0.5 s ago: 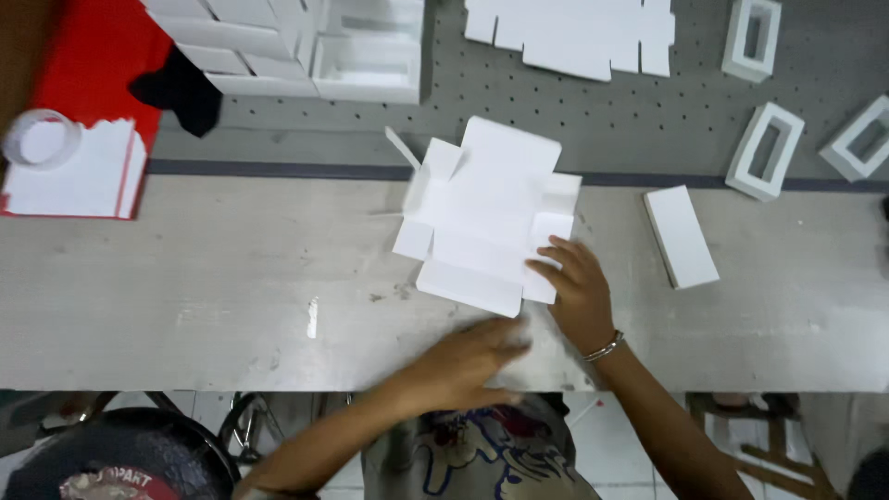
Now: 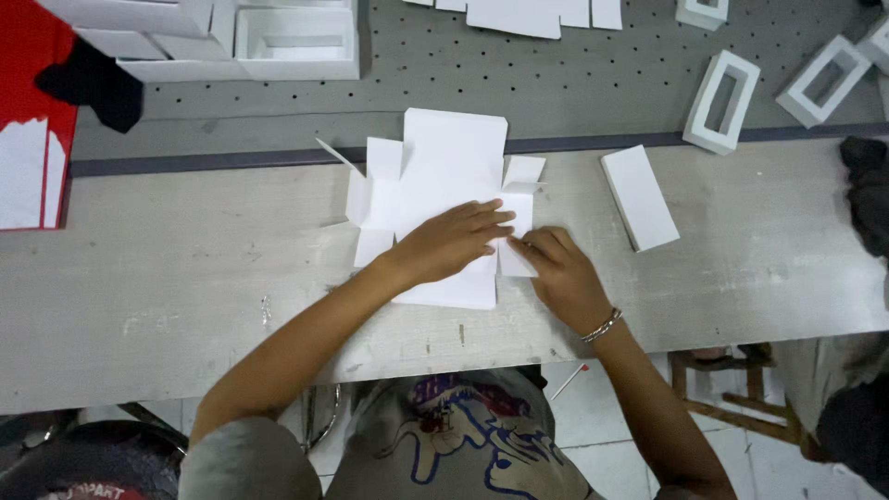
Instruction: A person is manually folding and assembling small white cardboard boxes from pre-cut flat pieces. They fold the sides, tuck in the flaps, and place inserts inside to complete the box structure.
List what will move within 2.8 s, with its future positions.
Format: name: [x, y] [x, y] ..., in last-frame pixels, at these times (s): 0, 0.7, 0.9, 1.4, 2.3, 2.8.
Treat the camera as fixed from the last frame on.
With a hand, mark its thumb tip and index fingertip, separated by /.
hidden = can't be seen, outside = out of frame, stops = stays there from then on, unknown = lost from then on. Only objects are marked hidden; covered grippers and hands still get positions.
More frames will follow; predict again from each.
white die-cut cardboard box blank: [447, 208] [446, 209] [444, 218] [453, 228] [444, 219] [450, 214]
left hand: [493, 251]/[511, 233] [495, 266]/[513, 237] [501, 287]/[513, 239] [368, 268]/[317, 209] [401, 251]/[420, 238] [422, 238]/[443, 230]
right hand: [535, 261]/[510, 244] [509, 254]/[512, 222] [504, 266]/[513, 221] [547, 263]/[597, 205] [478, 247]/[485, 245] [471, 235]/[471, 233]

